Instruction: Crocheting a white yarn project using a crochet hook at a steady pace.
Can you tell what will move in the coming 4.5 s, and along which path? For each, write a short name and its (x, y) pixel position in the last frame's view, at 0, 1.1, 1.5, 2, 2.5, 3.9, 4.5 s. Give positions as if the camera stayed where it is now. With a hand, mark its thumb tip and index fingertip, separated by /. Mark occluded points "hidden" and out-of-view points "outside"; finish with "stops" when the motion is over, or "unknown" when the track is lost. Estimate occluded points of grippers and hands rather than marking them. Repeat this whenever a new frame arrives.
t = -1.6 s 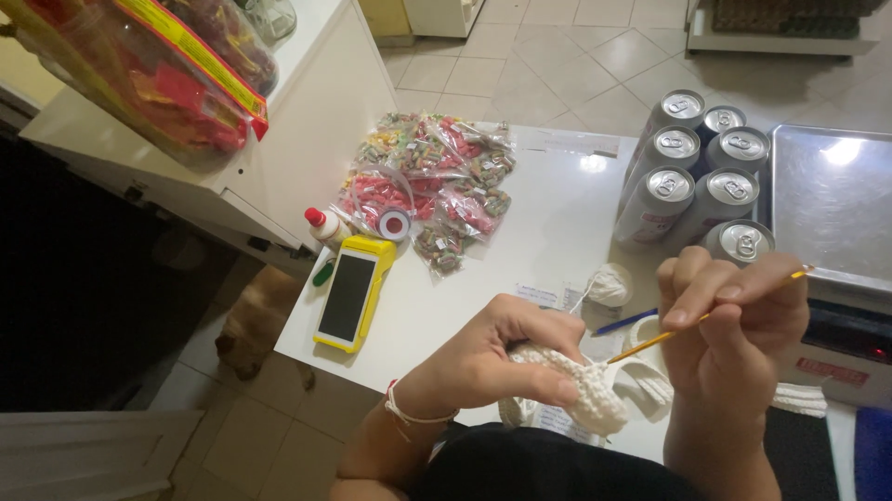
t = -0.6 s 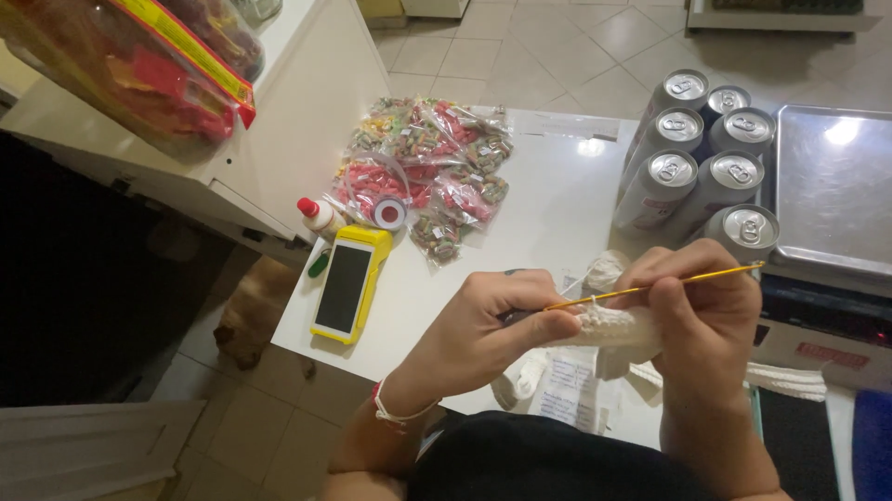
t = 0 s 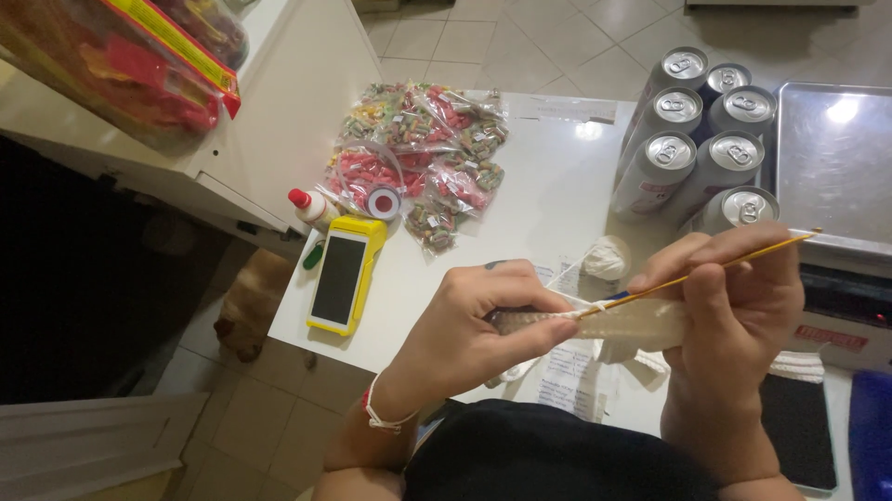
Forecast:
gold crochet hook: (694, 274) (646, 319) (701, 283) (637, 322) (677, 308) (695, 285) (664, 327)
white crocheted piece: (613, 324) (607, 316) (590, 329) (591, 314) (608, 330) (594, 328) (595, 328)
left hand: (575, 327)/(578, 321) (590, 323)/(604, 276) (579, 326)/(594, 308) (583, 294)/(567, 284) (592, 335)/(606, 289) (596, 331)/(599, 314) (590, 328)/(594, 305)
right hand: (707, 267)/(704, 261) (658, 322)/(674, 317) (718, 275)/(721, 273) (721, 381)/(720, 352) (702, 318)/(721, 301) (711, 277)/(723, 273) (719, 331)/(786, 338)

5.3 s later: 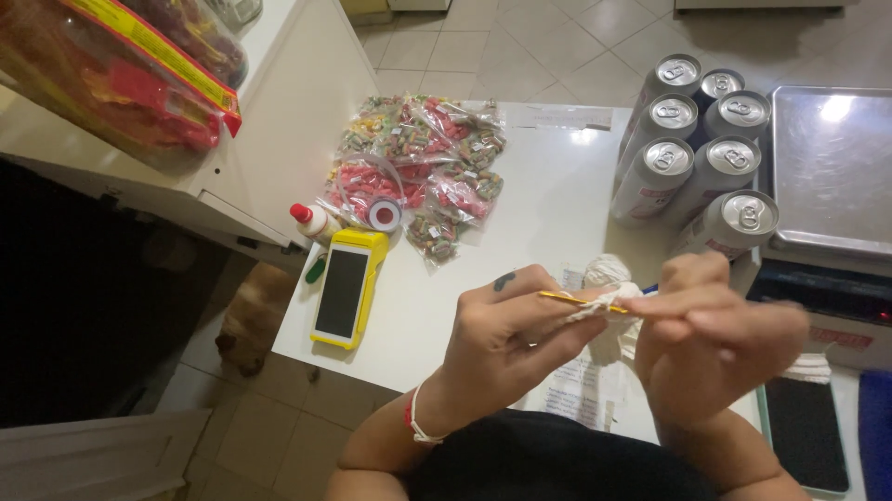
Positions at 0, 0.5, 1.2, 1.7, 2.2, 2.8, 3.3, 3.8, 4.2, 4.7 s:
gold crochet hook: (624, 310) (685, 284) (600, 313) (699, 286) (659, 273) (699, 290) (640, 329) (629, 300) (706, 284) (657, 304)
white crocheted piece: (608, 317) (596, 332) (592, 318) (597, 343) (585, 350) (587, 320) (596, 314) (612, 302) (593, 316) (593, 304)
left hand: (599, 324)/(602, 296) (586, 328)/(589, 316) (587, 300)/(597, 263) (584, 342)/(596, 329) (582, 346)/(588, 344) (593, 321)/(585, 303) (584, 303)/(579, 290) (599, 329)/(605, 279) (583, 316)/(581, 301) (584, 267)/(565, 272)
right hand: (664, 327)/(654, 322) (715, 265)/(720, 268) (613, 341)/(624, 355) (719, 282)/(728, 273) (679, 248)/(683, 248) (718, 278)/(742, 277) (679, 348)/(715, 365) (666, 319)/(682, 316) (733, 268)/(746, 273) (701, 299)/(752, 312)

